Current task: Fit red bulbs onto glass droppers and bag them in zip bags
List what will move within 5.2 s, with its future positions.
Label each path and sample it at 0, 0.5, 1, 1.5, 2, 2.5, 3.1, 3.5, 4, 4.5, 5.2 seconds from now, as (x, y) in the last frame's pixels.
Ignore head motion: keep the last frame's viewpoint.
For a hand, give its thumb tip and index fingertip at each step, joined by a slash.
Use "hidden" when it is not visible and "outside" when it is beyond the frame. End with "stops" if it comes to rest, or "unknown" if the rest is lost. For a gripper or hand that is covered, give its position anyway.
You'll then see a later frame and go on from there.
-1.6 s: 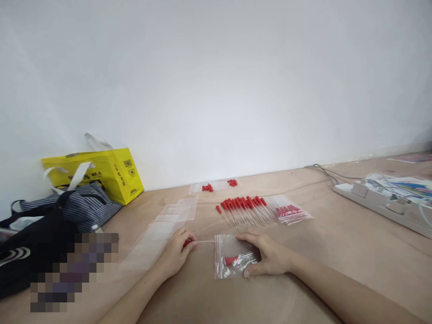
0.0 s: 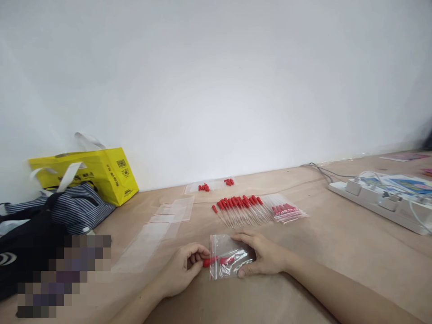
glass dropper with red bulb: (218, 261) (230, 255) (234, 248) (234, 248) (234, 248) (234, 248) hidden hidden hidden hidden hidden
glass dropper with red bulb: (219, 216) (219, 216) (219, 216) (200, 227) (187, 251) (195, 251) (229, 250) hidden hidden hidden hidden
glass dropper with red bulb: hidden hidden hidden (224, 212) (224, 212) (224, 212) (224, 212) (224, 212) (222, 211) (189, 227) (201, 239)
left hand: (201, 262)/(209, 260) (218, 253)/(218, 259) (210, 214)/(214, 208) (195, 228)/(193, 229) (180, 251)/(179, 256) (188, 251)/(186, 256) (221, 255)/(222, 250) (213, 250)/(213, 246) (223, 198)/(222, 197) (182, 216)/(177, 217) (191, 236)/(185, 236)

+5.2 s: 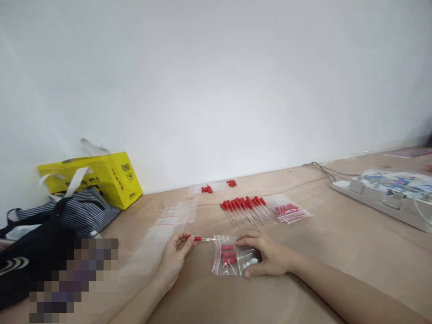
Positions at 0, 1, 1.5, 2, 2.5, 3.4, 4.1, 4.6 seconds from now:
glass dropper with red bulb: (207, 239) (230, 239) (231, 240) stops
glass dropper with red bulb: (227, 214) (227, 214) (227, 214) (227, 214) (227, 214) (225, 212) (183, 243) (192, 242)
left hand: (196, 236)/(191, 237) (220, 240)/(219, 233) (217, 240)/(223, 239) (217, 241)/(227, 236) (212, 241)/(217, 230) (225, 195)/(224, 194) (173, 233)/(169, 233) (182, 234)/(178, 234)
right hand: (248, 284)/(234, 246) (254, 277)/(239, 241) (252, 271)/(240, 240) (249, 270)/(238, 244) (250, 271)/(238, 243) (248, 268)/(237, 242) stops

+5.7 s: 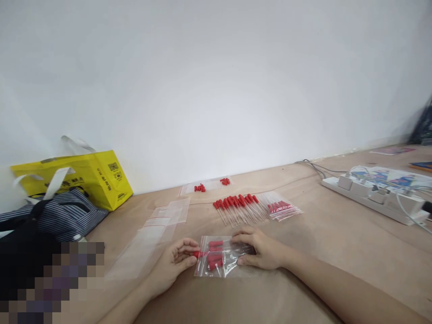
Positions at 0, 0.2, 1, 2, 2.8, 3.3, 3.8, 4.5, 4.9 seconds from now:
clear zip bag: (221, 257) (221, 256) (224, 257) (224, 260) (207, 286) (213, 243) (209, 239) stops
glass dropper with red bulb: (207, 255) (216, 253) (222, 253) hidden hidden hidden hidden hidden hidden
left hand: (200, 258)/(198, 250) (208, 252)/(203, 248) (212, 261)/(211, 245) (206, 272)/(210, 237) (197, 317)/outside (207, 267)/(208, 255) (203, 258)/(205, 260) (200, 257)/(204, 258) (203, 254)/(208, 256)
right hand: (240, 269)/(229, 243) (241, 269)/(230, 243) (241, 270)/(228, 248) (239, 266)/(228, 249) (238, 263)/(233, 257) (238, 267)/(232, 253) (231, 247)/(232, 251) (228, 246)/(235, 251) (225, 248)/(229, 253)

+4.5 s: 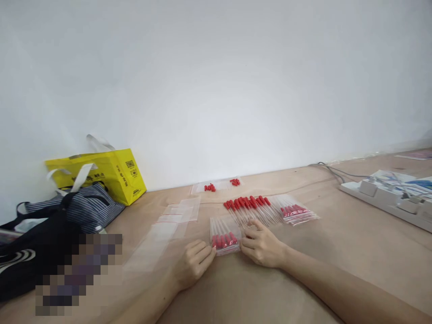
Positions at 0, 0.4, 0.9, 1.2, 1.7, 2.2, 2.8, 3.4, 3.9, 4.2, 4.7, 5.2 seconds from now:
clear zip bag: (225, 236) (225, 235) (225, 232) (225, 233) (230, 232) (291, 200) stops
clear zip bag: (141, 257) (141, 257) (141, 257) (141, 257) (141, 257) (144, 249) (195, 246) (215, 268) (247, 255) (250, 255) (250, 256) (252, 253)
left hand: (213, 253)/(216, 255) (217, 251)/(220, 253) (227, 247)/(229, 251) (213, 252)/(219, 250) (204, 248)/(205, 243) (180, 242)/(171, 226) (212, 278)/(216, 249) (222, 244)/(233, 238) (231, 229)/(225, 233) (239, 247)/(234, 260) (241, 260)/(247, 256) (236, 253)/(238, 252)
right hand: (241, 245)/(248, 251) (237, 246)/(241, 252) (234, 246)/(237, 252) (236, 243)/(238, 250) (248, 222)/(248, 228) (302, 196)/(303, 200) (260, 227)/(262, 230) (250, 249)/(256, 251) (256, 236)/(262, 242) (247, 290)/(238, 237) (247, 294)/(236, 234) (252, 284)/(241, 233)

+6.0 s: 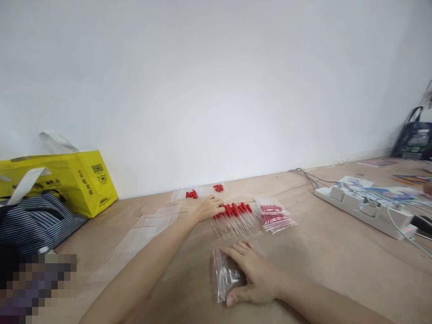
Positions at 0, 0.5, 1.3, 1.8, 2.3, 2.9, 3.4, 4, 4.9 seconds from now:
clear zip bag: (231, 274) (229, 273) (225, 275) (223, 278) stops
glass dropper with red bulb: (213, 222) (179, 261) (219, 275) (226, 270) (225, 267) stops
glass dropper with red bulb: hidden (211, 224) (211, 224) (211, 224) (211, 224) (213, 221) (170, 251) (181, 273) (225, 282)
left hand: (220, 210)/(220, 215) (162, 268)/(170, 267) (211, 280)/(210, 273) (212, 275)/(208, 272) (200, 258)/(199, 253) (215, 204)/(214, 201) (159, 238)/(155, 240) (169, 262)/(166, 263) (209, 276)/(205, 273)
right hand: (229, 311)/(218, 252) (226, 311)/(220, 251) (218, 317)/(213, 254) (228, 319)/(216, 248) (240, 323)/(220, 251) outside/(220, 257) (242, 320)/(222, 256) stops

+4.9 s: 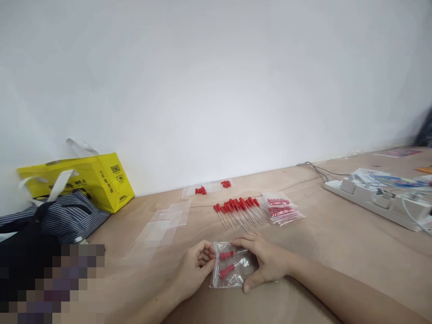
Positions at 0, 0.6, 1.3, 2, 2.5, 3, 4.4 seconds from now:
glass dropper with red bulb: (221, 217) (223, 215) (190, 239) (197, 253) (228, 250) (234, 249) (234, 249)
left hand: (219, 262)/(215, 259) (226, 209)/(232, 210) (174, 238)/(182, 239) (179, 258)/(189, 255) (216, 252)/(213, 248) (220, 264)/(218, 245) (186, 218)/(181, 220)

